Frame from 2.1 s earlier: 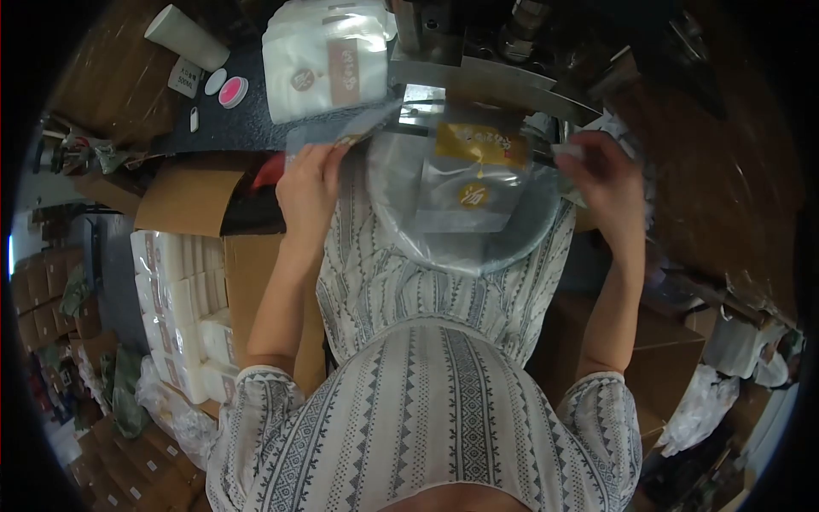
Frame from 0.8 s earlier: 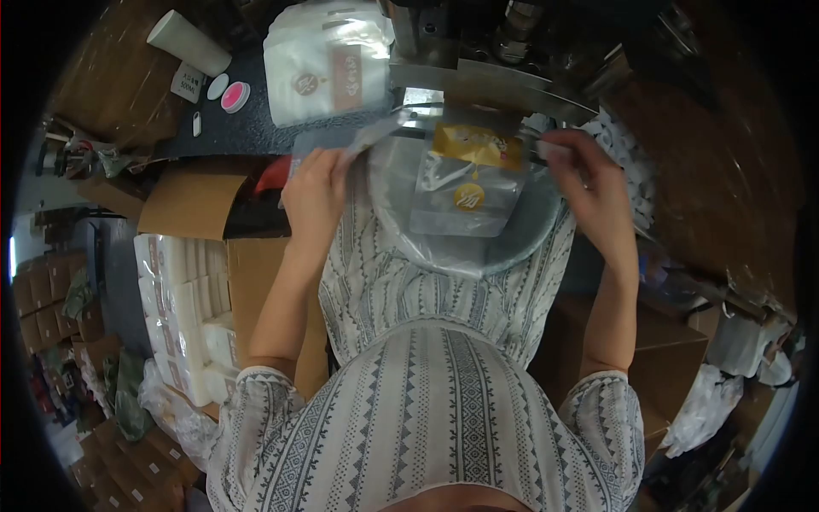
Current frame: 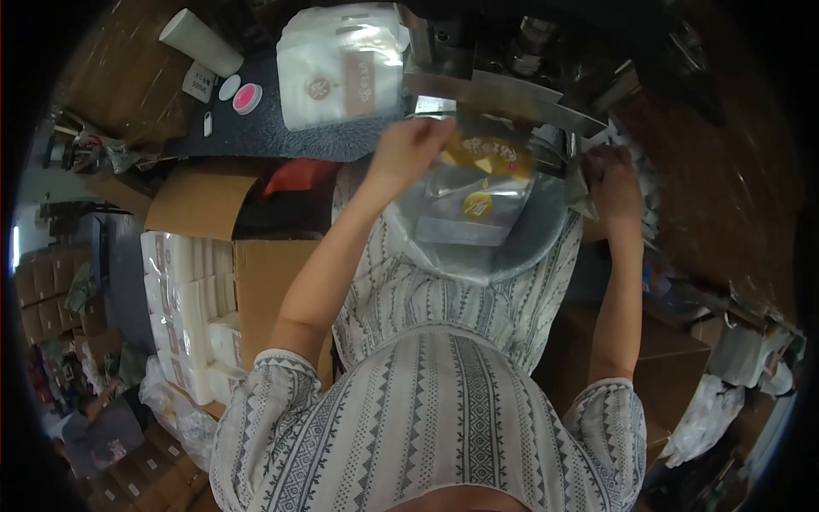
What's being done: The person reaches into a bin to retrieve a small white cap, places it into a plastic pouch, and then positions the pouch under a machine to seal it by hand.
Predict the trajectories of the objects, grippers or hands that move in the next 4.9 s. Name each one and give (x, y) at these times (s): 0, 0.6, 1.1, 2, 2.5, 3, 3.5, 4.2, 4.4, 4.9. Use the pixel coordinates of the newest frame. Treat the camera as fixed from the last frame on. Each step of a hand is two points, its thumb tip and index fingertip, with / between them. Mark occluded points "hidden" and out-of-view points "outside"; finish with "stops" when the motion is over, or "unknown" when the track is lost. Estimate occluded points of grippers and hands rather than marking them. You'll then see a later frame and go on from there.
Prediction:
clear pouch with gold label: (340, 72) (381, 158) (480, 188) (482, 183) hidden hidden hidden hidden hidden hidden
clear pouch with gold label: hidden hidden (342, 68) (367, 155) (473, 192) (485, 184) (485, 184) hidden hidden hidden
clear pouch with gold label: hidden hidden hidden hidden hidden (341, 69) (395, 160) (484, 183) (484, 183) hidden
clear pouch with gold label: hidden hidden hidden hidden hidden hidden hidden (341, 68) (343, 118) (459, 195)
small white spout cap: hidden (512, 156) (506, 143) (496, 122) hidden hidden hidden hidden hidden hidden
small white spout cap: hidden hidden hidden (565, 164) (504, 148) hidden hidden hidden hidden hidden
left hand: (455, 136)/(441, 133) (373, 174)/(373, 167) (480, 159)/(478, 168) (368, 173)/(370, 163) (459, 198)/(453, 193) (391, 115)/(370, 98) (381, 176)/(380, 166) (395, 100)/(363, 73) (375, 152)/(364, 130) (453, 208)/(452, 197)
right hand: (596, 161)/(599, 150) (519, 165)/(516, 140) (553, 161)/(557, 142) (570, 166)/(578, 152) (508, 163)/(522, 141) (589, 164)/(588, 146) (495, 167)/(488, 144) (595, 169)/(597, 162) (601, 172)/(605, 163) (499, 186)/(492, 160)

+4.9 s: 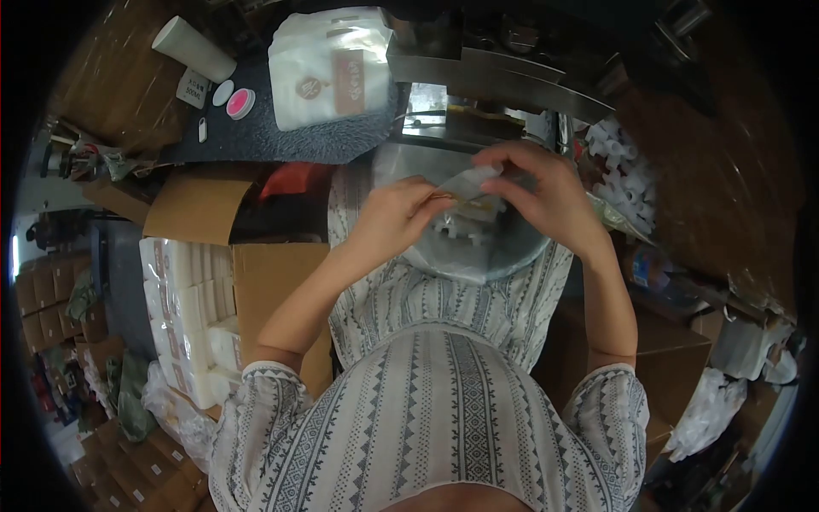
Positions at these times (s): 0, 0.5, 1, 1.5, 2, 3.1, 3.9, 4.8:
clear pouch with gold label: (450, 195) (475, 184) (476, 183) hidden hidden hidden hidden hidden
clear pouch with gold label: hidden (331, 71) (346, 142) (466, 207) (475, 182) hidden hidden hidden
clear pouch with gold label: hidden hidden hidden hidden (331, 70) (471, 189) (475, 186) hidden
clear pouch with gold label: hidden hidden hidden hidden hidden (332, 70) (373, 153) (476, 186)
small white spout cap: hidden hidden (595, 173) (495, 147) hidden hidden hidden hidden
left hand: (445, 207)/(445, 196) (455, 141)/(444, 150) (348, 162)/(346, 160) (461, 191)/(456, 190) (382, 98)/(349, 70) (471, 142)/(471, 154) (364, 169)/(359, 168) (473, 145)/(478, 159)
right hand: (490, 185)/(482, 159) (604, 186)/(611, 174) (590, 169)/(589, 158) (513, 163)/(506, 138) (599, 178)/(605, 168) (583, 167)/(585, 147) (597, 166)/(606, 152) (565, 184)/(572, 158)

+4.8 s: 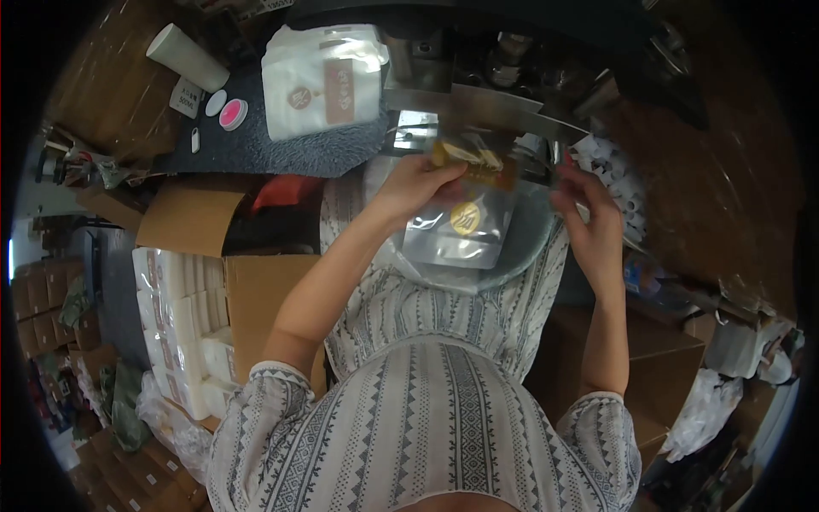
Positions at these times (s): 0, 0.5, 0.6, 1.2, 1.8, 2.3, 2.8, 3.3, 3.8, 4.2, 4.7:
clear pouch with gold label: hidden (316, 89) (316, 89) (330, 141) (454, 211) (462, 198) (462, 198) hidden hidden hidden hidden
clear pouch with gold label: hidden hidden hidden hidden hidden (320, 91) (326, 142) (354, 180) (463, 201) (465, 190) (465, 190)
clear pouch with gold label: hidden hidden hidden hidden hidden hidden hidden hidden hidden (329, 122) (332, 141)
small white spout cap: hidden hidden hidden hidden hidden hidden (475, 167) (460, 167) (466, 154) (471, 144) (476, 131)
left hand: (463, 158)/(468, 172) (379, 92)/(374, 60) (377, 102)/(372, 67) (343, 178)/(338, 155) (448, 217)/(440, 215) (379, 123)/(358, 97) (324, 159)/(319, 156) (358, 190)/(361, 181) (462, 156)/(466, 167) (371, 163)/(351, 136) (333, 176)/(338, 152)
right hand: (554, 196)/(562, 170) (608, 203)/(611, 193) (591, 191)/(593, 186) (600, 188)/(602, 174) (491, 194)/(491, 169) (575, 182)/(577, 174) (472, 182)/(471, 153) (468, 181)/(466, 157) (541, 177)/(545, 151) (580, 180)/(586, 169) (590, 192)/(585, 179)

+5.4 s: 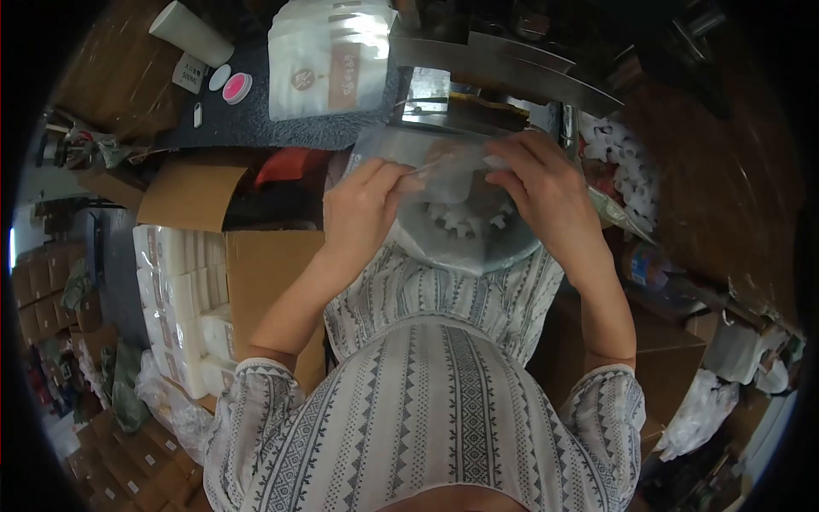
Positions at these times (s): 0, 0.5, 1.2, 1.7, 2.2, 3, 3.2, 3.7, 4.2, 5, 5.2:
clear pouch with gold label: (422, 164) (474, 175) (469, 182) hidden hidden hidden hidden hidden hidden hidden hidden
clear pouch with gold label: hidden (329, 64) (348, 154) (453, 185) (465, 205) (468, 178) (468, 178) hidden hidden hidden hidden
clear pouch with gold label: hidden hidden hidden hidden (328, 61) (334, 128) (360, 151) (473, 170) (476, 172) hidden hidden
clear pouch with gold label: hidden hidden hidden hidden hidden hidden hidden (326, 59) (331, 107) (444, 171) (445, 190)
small white spout cap: hidden hidden (471, 145) (517, 149) (500, 140) hidden hidden hidden hidden hidden hidden
small white spout cap: hidden hidden hidden hidden hidden (550, 154) (463, 146) hidden hidden hidden hidden
small white spout cap: hidden hidden hidden hidden hidden hidden hidden hidden hidden (504, 154) (490, 174)
left hand: (400, 183)/(408, 171) (475, 143)/(476, 158) (366, 167)/(366, 159) (450, 181)/(448, 174) (466, 173)/(463, 175) (344, 152)/(342, 143) (363, 171)/(366, 161) (478, 123)/(478, 138) (359, 141)/(351, 113) (425, 185)/(421, 179) (438, 192)/(434, 185)
right hand: (502, 176)/(501, 146) (572, 167)/(577, 146) (489, 151)/(484, 131) (525, 161)/(523, 138) (514, 160)/(513, 137) (564, 160)/(558, 140) (475, 154)/(465, 128) (581, 146)/(584, 134) (608, 153)/(608, 145) (515, 170)/(507, 143) (499, 188)/(491, 163)

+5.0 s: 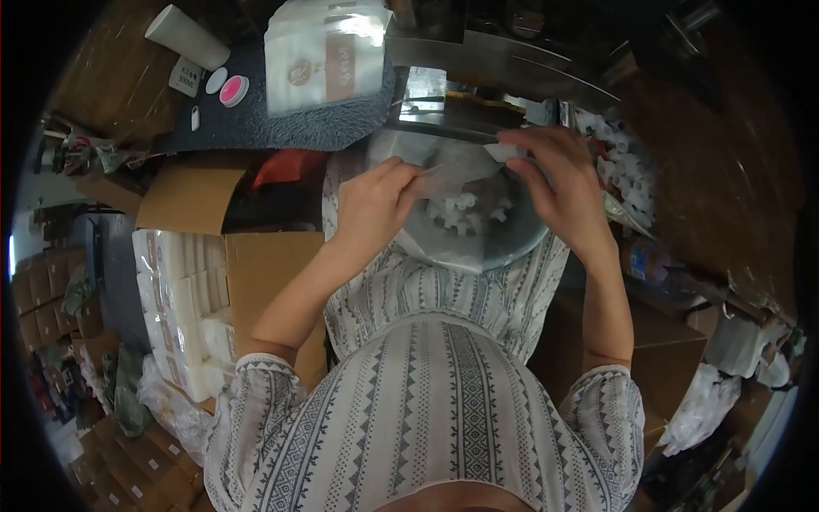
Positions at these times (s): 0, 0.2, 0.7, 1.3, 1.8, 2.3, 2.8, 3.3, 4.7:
clear pouch with gold label: (442, 169) (443, 188) (476, 178) (471, 171) hidden hidden hidden hidden hidden
clear pouch with gold label: hidden hidden (326, 58) (351, 136) (436, 185) (472, 175) (472, 170) hidden hidden
clear pouch with gold label: hidden hidden hidden hidden hidden (326, 53) (339, 130) (447, 179) (458, 198)
clear pouch with gold label: hidden hidden hidden hidden hidden hidden hidden (328, 55) (393, 147)
small white spout cap: (502, 151) (488, 171) hidden hidden hidden hidden hidden hidden hidden
small white spout cap: hidden hidden hidden (532, 150) (477, 162) hidden hidden hidden hidden
small white spout cap: hidden hidden hidden hidden hidden hidden hidden (493, 157) (473, 174)
left hand: (423, 184)/(419, 178) (436, 190)/(432, 184) (467, 128)/(464, 140) (348, 158)/(348, 153) (409, 195)/(408, 187) (451, 130)/(444, 138) (342, 152)/(338, 146) (433, 190)/(431, 183) (386, 163)/(383, 158)
right hand: (512, 167)/(504, 141) (497, 185)/(489, 161) (588, 134)/(597, 121) (535, 166)/(538, 141) (475, 179)/(471, 155) (602, 166)/(607, 155) (603, 159)/(603, 149) (488, 171)/(487, 143) (502, 151)/(503, 128)

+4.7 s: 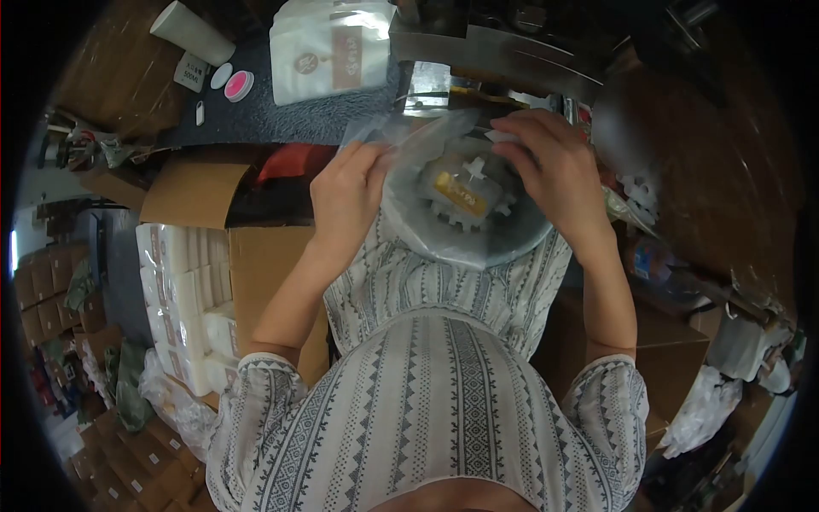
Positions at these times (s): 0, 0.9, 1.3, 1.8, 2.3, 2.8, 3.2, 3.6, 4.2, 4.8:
clear pouch with gold label: (397, 141) (477, 187) (478, 167) (478, 167) hidden hidden hidden hidden hidden hidden
clear pouch with gold label: hidden hidden (331, 52) (353, 129) (472, 189) (477, 159) (477, 159) (477, 159) hidden hidden
clear pouch with gold label: hidden hidden hidden hidden (330, 50) (331, 48) (329, 68) (362, 137) (473, 168) (477, 163)
clear pouch with gold label: hidden hidden hidden hidden hidden hidden hidden hidden (331, 67) (338, 116)
small white spout cap: (500, 136) (507, 120) hidden hidden hidden hidden hidden hidden hidden hidden
small white spout cap: hidden hidden hidden (581, 144) (497, 114) (493, 107) (491, 101) hidden hidden hidden
left hand: (390, 156)/(387, 152) (470, 175)/(467, 182) (417, 94)/(400, 86) (360, 146)/(359, 138) (466, 156)/(464, 157) (354, 33)/(344, 29) (368, 96)/(339, 63) (353, 153)/(356, 145) (474, 138)/(475, 146) (352, 144)/(349, 131)
right hand: (506, 145)/(506, 123) (532, 148)/(533, 122) (599, 146)/(605, 131) (579, 154)/(584, 137) (528, 142)/(530, 127) (598, 151)/(599, 132) (590, 143)/(590, 129) (541, 151)/(541, 129) (561, 145)/(564, 125) (562, 149)/(564, 132)

